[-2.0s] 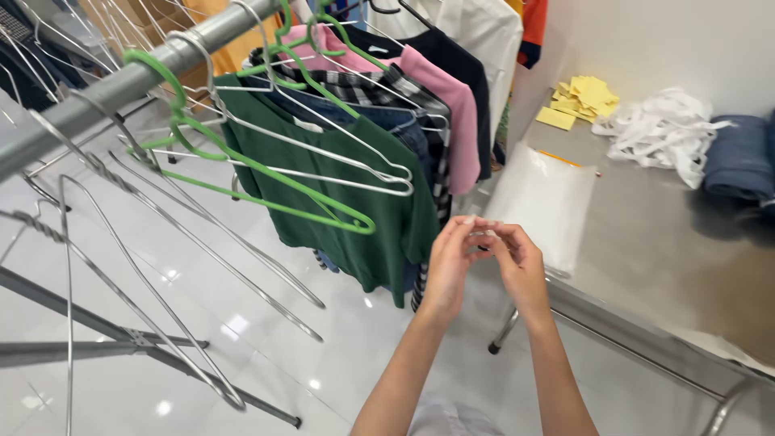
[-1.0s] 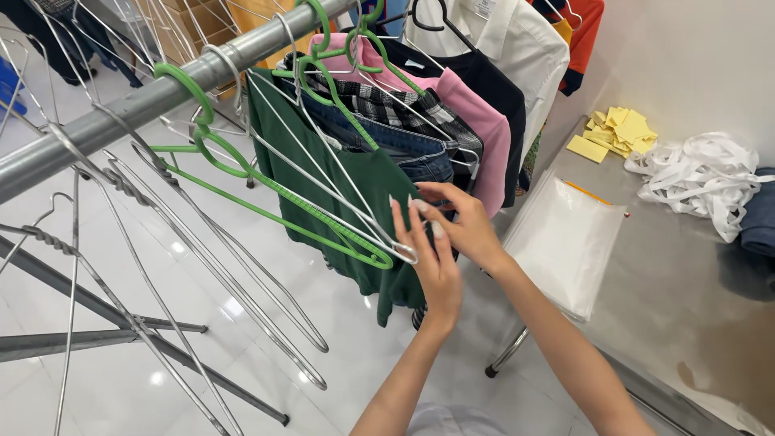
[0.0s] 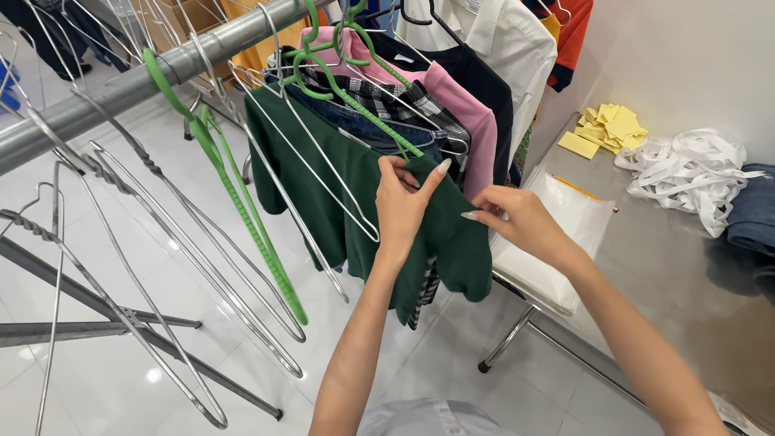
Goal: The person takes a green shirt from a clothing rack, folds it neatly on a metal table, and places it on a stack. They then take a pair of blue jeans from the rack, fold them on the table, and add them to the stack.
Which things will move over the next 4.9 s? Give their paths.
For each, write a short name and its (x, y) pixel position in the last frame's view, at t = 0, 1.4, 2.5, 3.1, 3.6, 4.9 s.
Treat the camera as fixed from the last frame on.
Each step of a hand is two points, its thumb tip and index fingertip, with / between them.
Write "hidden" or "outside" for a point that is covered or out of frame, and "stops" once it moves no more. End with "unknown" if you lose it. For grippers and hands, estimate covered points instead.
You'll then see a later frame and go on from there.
dark green shirt: (369, 206) (379, 257) (456, 366) outside outside outside
left hand: (445, 167)/(406, 165) (444, 243)/(435, 258) (479, 303)/(467, 310) outside outside outside
right hand: (471, 216)/(474, 209) (454, 298)/(443, 288) (491, 341)/(485, 338) outside outside outside

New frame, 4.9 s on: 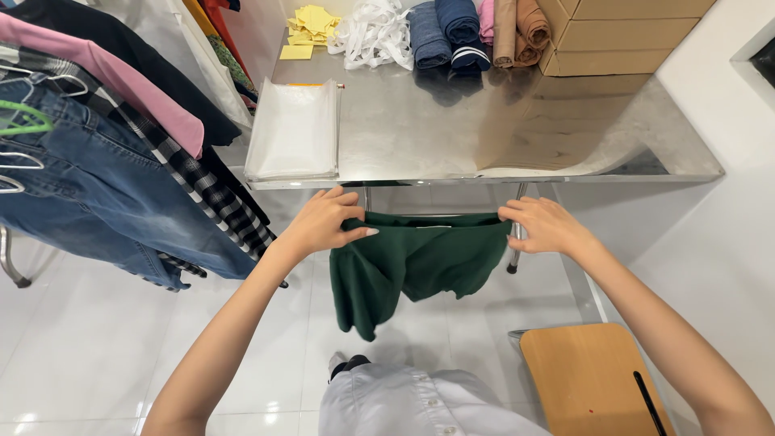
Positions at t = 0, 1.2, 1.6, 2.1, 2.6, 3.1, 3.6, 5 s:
dark green shirt: (418, 258) (448, 223) (445, 230) (498, 245) (477, 275) (447, 261) (433, 261) (449, 260)
left hand: (371, 230)/(356, 227) (343, 159)/(345, 152) (366, 196)/(354, 183) (404, 208)/(398, 199) (452, 246)/(446, 230) (373, 252)/(376, 236) (352, 238)/(337, 240) (438, 190)/(446, 176)
right hand: (511, 238)/(511, 227) (530, 184)/(540, 176) (545, 173)/(551, 169) (509, 191)/(505, 188) (481, 235)/(482, 217) (498, 227)/(494, 219) (509, 203)/(518, 200) (447, 191)/(440, 187)

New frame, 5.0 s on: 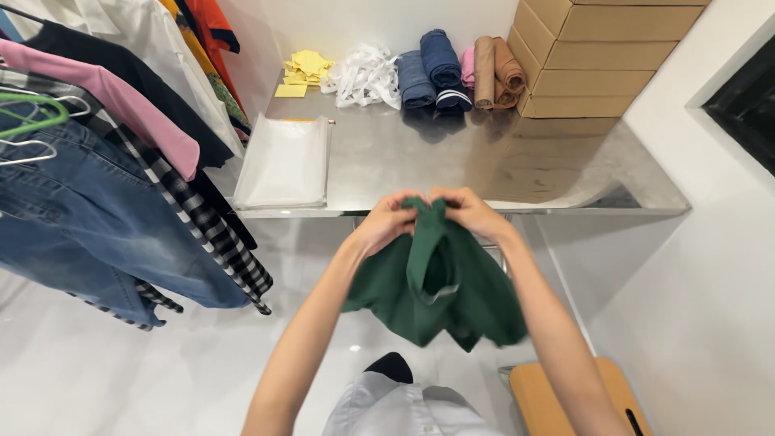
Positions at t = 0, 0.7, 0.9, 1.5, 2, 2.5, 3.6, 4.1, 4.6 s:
dark green shirt: (432, 279) (444, 278) (435, 284) (379, 260) (368, 247) (354, 275) (343, 249) (356, 260) (414, 246)
left hand: (421, 211)/(429, 198) (456, 244)/(448, 230) (443, 253)/(434, 240) (385, 209)/(379, 215) (372, 208)/(366, 213) (363, 236)/(358, 236) (331, 233)/(333, 224) (342, 259)/(343, 251) (355, 240)/(351, 239)
right hand: (430, 212)/(423, 208) (437, 239)/(448, 189) (429, 240)/(432, 193) (401, 255)/(404, 235) (376, 266)/(387, 241) (350, 270)/(357, 244) (350, 231)/(346, 226) (371, 217)/(366, 213) (473, 202)/(467, 201)

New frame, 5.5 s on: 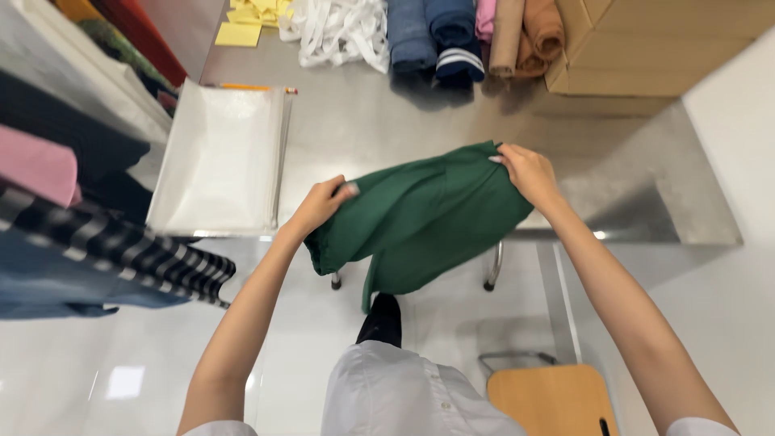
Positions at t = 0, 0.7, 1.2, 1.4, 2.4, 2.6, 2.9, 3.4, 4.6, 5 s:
dark green shirt: (424, 218) (425, 164) (423, 158) (428, 163) (433, 171) (434, 181) (438, 191) (433, 178) (421, 171) (424, 179)
left hand: (355, 190)/(346, 197) (331, 124)/(321, 122) (338, 125)/(329, 128) (369, 112)/(362, 111) (393, 123)/(382, 118) (396, 113)/(386, 122) (404, 125)/(400, 126) (365, 131)/(389, 129) (373, 105)/(383, 83) (381, 125)/(392, 97)
right hand: (498, 158)/(498, 153) (457, 89)/(456, 90) (416, 124)/(418, 104) (426, 108)/(433, 91) (457, 120)/(473, 105) (470, 125)/(480, 125) (468, 132)/(469, 129) (476, 118)/(466, 114) (456, 107)/(454, 102) (446, 116)/(446, 101)

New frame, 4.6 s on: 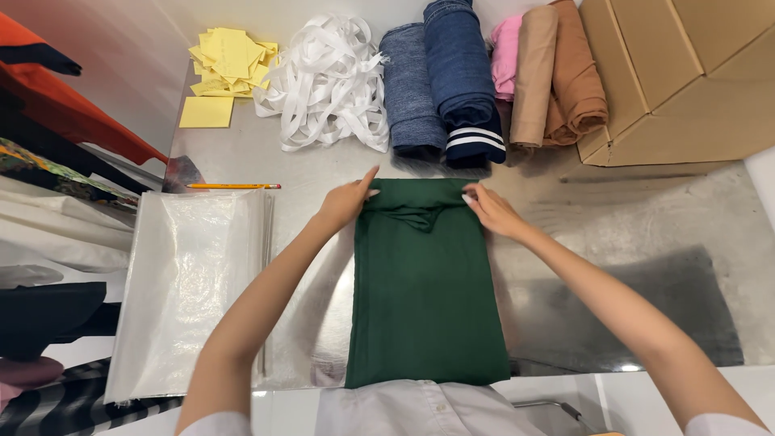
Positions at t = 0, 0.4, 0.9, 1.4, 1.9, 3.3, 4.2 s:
dark green shirt: (425, 281) (429, 274) (418, 280) (416, 291) (419, 292) (413, 279) (412, 292)
left hand: (364, 197)/(375, 170) (376, 204)/(387, 168) (373, 216)/(379, 201) (379, 234)/(374, 202) (382, 232)/(385, 202) (379, 211)/(383, 202) (401, 258)/(399, 219)
right hand: (466, 199)/(464, 188) (454, 198)/(453, 181) (462, 213)/(457, 201) (458, 229)/(459, 209) (445, 239)/(435, 210) (431, 224)/(425, 202) (416, 262)/(415, 224)

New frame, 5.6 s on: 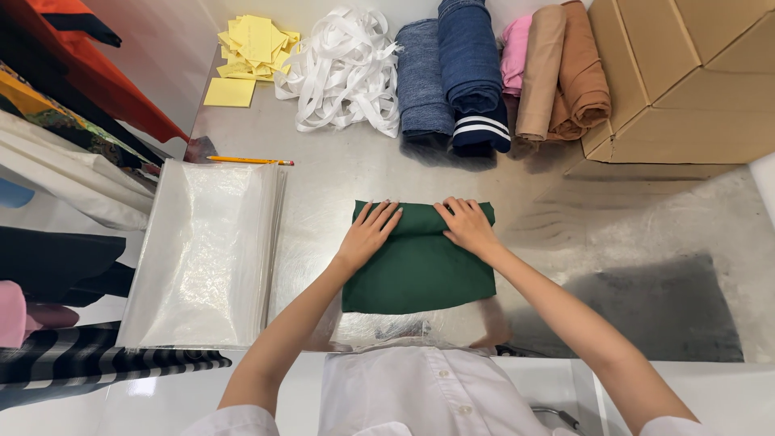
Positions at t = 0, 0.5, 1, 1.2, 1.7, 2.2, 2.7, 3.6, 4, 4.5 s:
dark green shirt: (420, 254) (419, 250) (418, 250) (417, 249) (414, 251) (412, 246) (415, 241) (412, 243) (408, 243) (450, 190)
left hand: (387, 228)/(400, 211) (386, 227)/(401, 213) (379, 222)/(374, 204) (388, 213)/(382, 191) (382, 230)/(388, 204) (385, 239)/(381, 230) (379, 227)/(391, 204) (371, 238)/(374, 232) (378, 228)/(373, 232) (449, 153)/(452, 162)
right hand: (447, 232)/(435, 207) (486, 227)/(469, 200) (456, 215)/(450, 196) (421, 228)/(416, 199) (421, 236)/(419, 205) (424, 245)/(424, 224) (428, 242)/(422, 212) (408, 244)/(412, 219) (396, 244)/(408, 236) (445, 212)/(457, 196)

